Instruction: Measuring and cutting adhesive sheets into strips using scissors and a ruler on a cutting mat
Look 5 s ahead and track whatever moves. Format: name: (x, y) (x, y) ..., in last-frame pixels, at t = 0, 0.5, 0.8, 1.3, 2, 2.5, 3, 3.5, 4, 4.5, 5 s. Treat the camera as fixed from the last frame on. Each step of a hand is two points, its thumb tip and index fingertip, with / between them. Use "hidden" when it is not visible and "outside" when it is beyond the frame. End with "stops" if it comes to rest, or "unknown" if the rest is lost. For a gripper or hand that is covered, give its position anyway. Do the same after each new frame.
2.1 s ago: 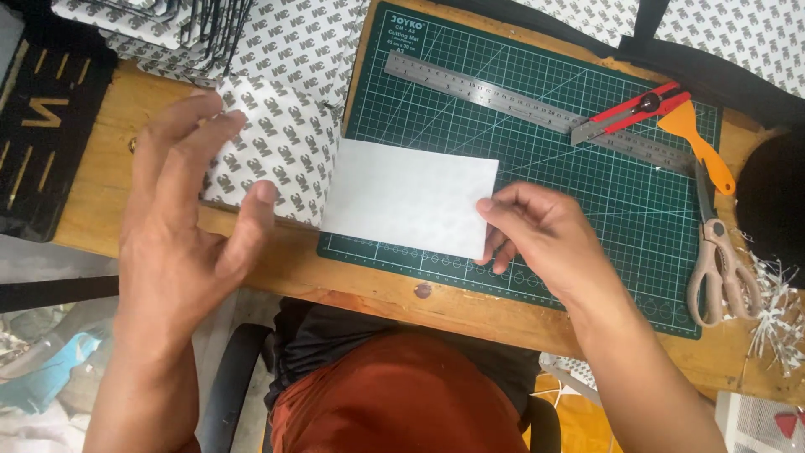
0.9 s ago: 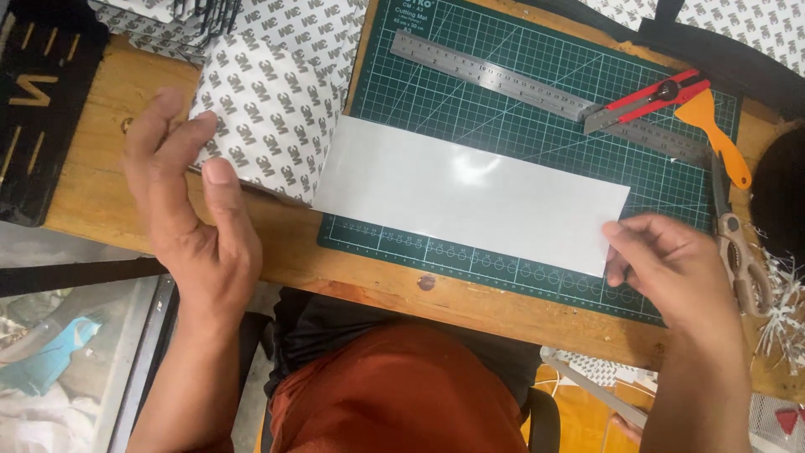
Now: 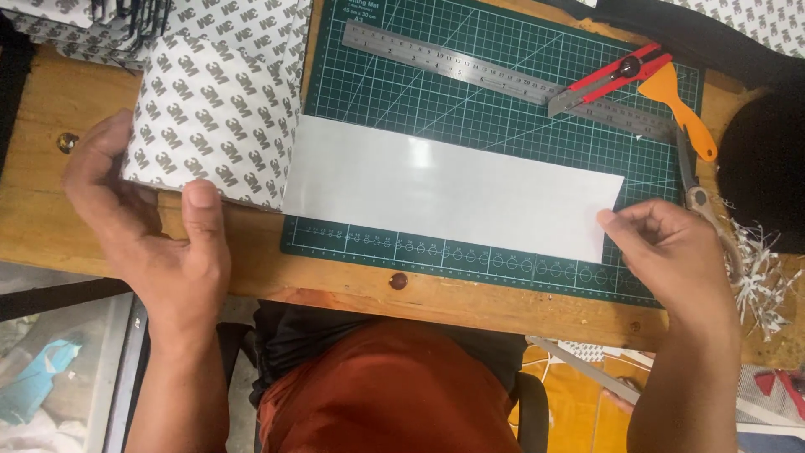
roll of 3M adhesive tape: (214, 122) (217, 124) (221, 122) (215, 118) (213, 123) (220, 124) (227, 125) (231, 119) (237, 124) stops
left hand: (199, 185)/(126, 128) (190, 182)/(126, 128) (193, 185)/(136, 121) (235, 187)/(129, 119) (249, 185)/(130, 126) (254, 187)/(140, 127) (261, 189)/(146, 128) (272, 195)/(153, 127) (276, 190)/(163, 128) (271, 196)/(159, 131) (273, 201)/(154, 133)
right hand: (602, 216)/(610, 233) (608, 220)/(618, 237) (609, 221)/(619, 241) (610, 221)/(623, 236) (635, 223)/(646, 233) (682, 222)/(683, 229) (715, 238)/(725, 245) (646, 260)/(653, 259) (638, 256)/(647, 255) (635, 260)/(643, 253) (645, 264)/(646, 254)

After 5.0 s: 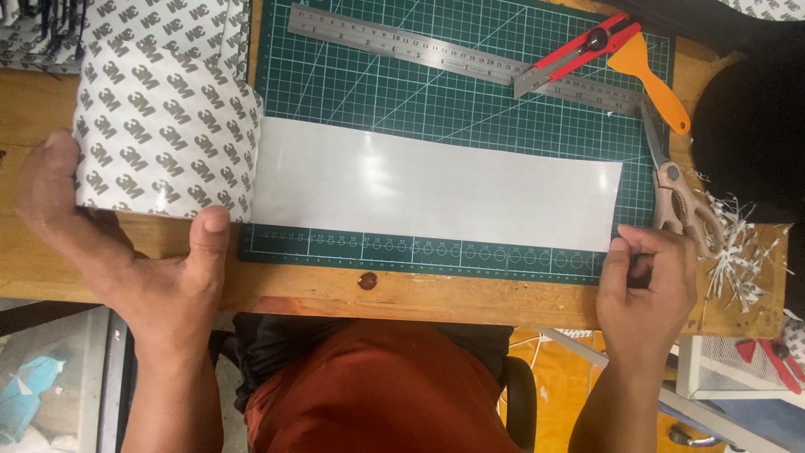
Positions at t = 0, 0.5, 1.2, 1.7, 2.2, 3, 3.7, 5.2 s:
roll of 3M adhesive tape: (167, 132) (168, 136) (192, 136) stops
cut 3M-printed adhesive sheet: (762, 8) (762, 8) (762, 8) outside hidden (413, 292) (559, 211) (532, 200)
left hand: (217, 211)/(66, 145) (220, 227)/(39, 144) (239, 225)/(80, 148) (165, 277)/outside (329, 295)/(403, 191) (298, 292)/(410, 185) (323, 206)/(382, 189) (382, 200)/(365, 199)
right hand: (623, 245)/(623, 235) (639, 244)/(644, 234) (702, 11)/outside outside outside (623, 275)/(653, 218) (664, 219)/(690, 211) (635, 234)/(634, 241)

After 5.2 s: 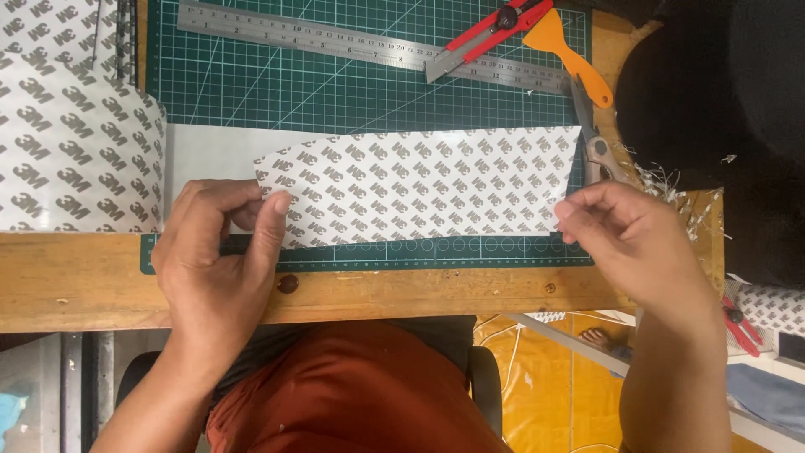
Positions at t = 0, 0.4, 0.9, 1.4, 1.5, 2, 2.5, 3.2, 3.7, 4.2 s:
left hand: (281, 199)/(262, 200) (284, 197)/(269, 197) (294, 194)/(276, 186) (296, 193)/(279, 182) (296, 191)/(279, 182) (297, 189)/(280, 178) (298, 186)/(279, 177) (300, 182)/(284, 167) (305, 181)/(289, 167) (308, 178)/(289, 170)
right hand: (560, 212)/(561, 219) (554, 212)/(560, 230) (549, 214)/(553, 233) (541, 217)/(546, 235) (542, 216)/(546, 234) (541, 215)/(544, 231) (543, 214)/(546, 232) (543, 216)/(547, 233) (544, 215)/(546, 227) (543, 219)/(544, 226)

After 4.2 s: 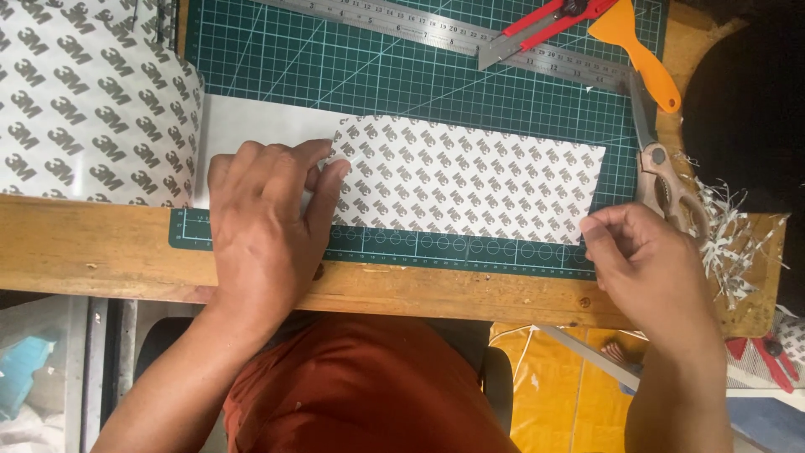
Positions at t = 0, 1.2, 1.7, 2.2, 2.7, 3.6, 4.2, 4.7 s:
left hand: (342, 165)/(323, 155) (346, 160)/(327, 150) (345, 161)/(328, 149) (344, 157)/(329, 156) (345, 154)/(329, 161) (344, 155)/(327, 140) (349, 175)/(345, 156) (441, 259)/(423, 162)
right hand: (584, 229)/(583, 236) (587, 228)/(588, 236) (589, 227)/(590, 232) (590, 228)/(591, 231) (588, 229)/(590, 231) (586, 231)/(597, 182) (602, 218)/(607, 184) (492, 226)/(512, 163)

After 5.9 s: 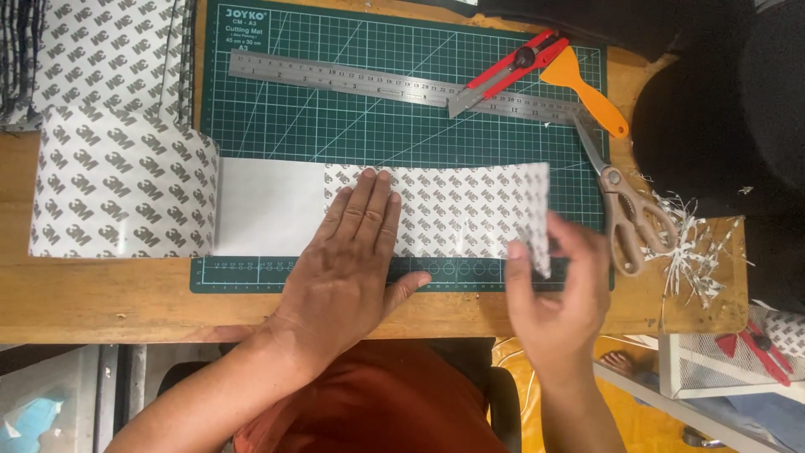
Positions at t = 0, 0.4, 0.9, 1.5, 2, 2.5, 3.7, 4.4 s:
cut 3M-printed adhesive sheet: (438, 211) (409, 216) (421, 216) (414, 218) (426, 224) (426, 224) (426, 224) (405, 211)
beige-handled scissors: (614, 189) (614, 189) (614, 189) (614, 189) (614, 189) (614, 189) (613, 191) (650, 200)
left hand: (430, 282)/(398, 194) (427, 279)/(399, 194) (431, 286)/(398, 194) (408, 276)/(384, 191) (378, 250)/(382, 192) (380, 249)/(383, 193) (334, 226)/(388, 174) (334, 198)/(324, 166)
right hand: (514, 248)/(547, 223) (451, 265)/(441, 234) (542, 235)/(575, 208) (548, 235)/(538, 210) (565, 246)/(541, 211) (547, 266)/(547, 222) (602, 226)/(644, 201) (654, 229)/(668, 210)

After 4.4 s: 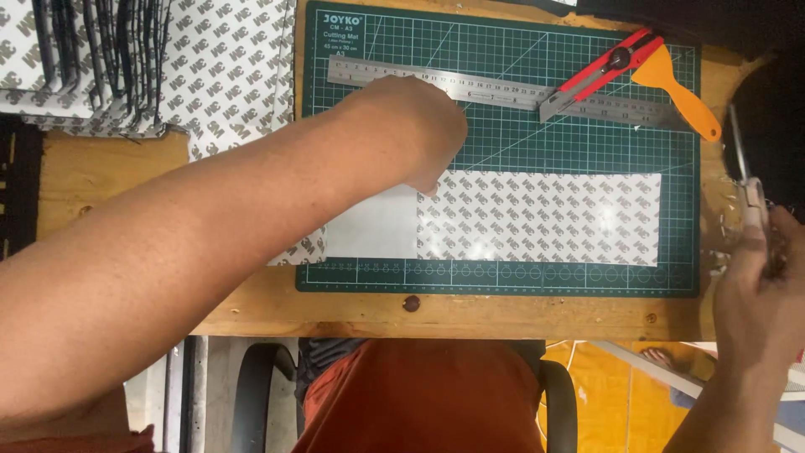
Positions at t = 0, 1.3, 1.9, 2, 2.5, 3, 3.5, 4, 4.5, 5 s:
cut 3M-printed adhesive sheet: (537, 216) (512, 209) (498, 208) (502, 207) (487, 204) (478, 203) (482, 207) (475, 208) stops
beige-handled scissors: (753, 201) (489, 363) (463, 339) (461, 333) (434, 316) (427, 302) (428, 299) (423, 294) stops
left hand: (430, 196)/(416, 164) (437, 152)/(410, 172) (436, 139)/(407, 159) (439, 139)/(414, 161) (442, 139)/(405, 160) (438, 138)/(406, 155) (442, 134)/(407, 152) (435, 132)/(404, 147) stops
right hand: (758, 232)/(773, 212) (522, 423)/(472, 368) (493, 382)/(444, 333) (479, 371)/(441, 325) (449, 373)/(423, 293) (438, 361)/(412, 287) (436, 357)/(411, 288) (430, 362)/(415, 273) (425, 355)/(411, 273) (425, 354)/(412, 275)

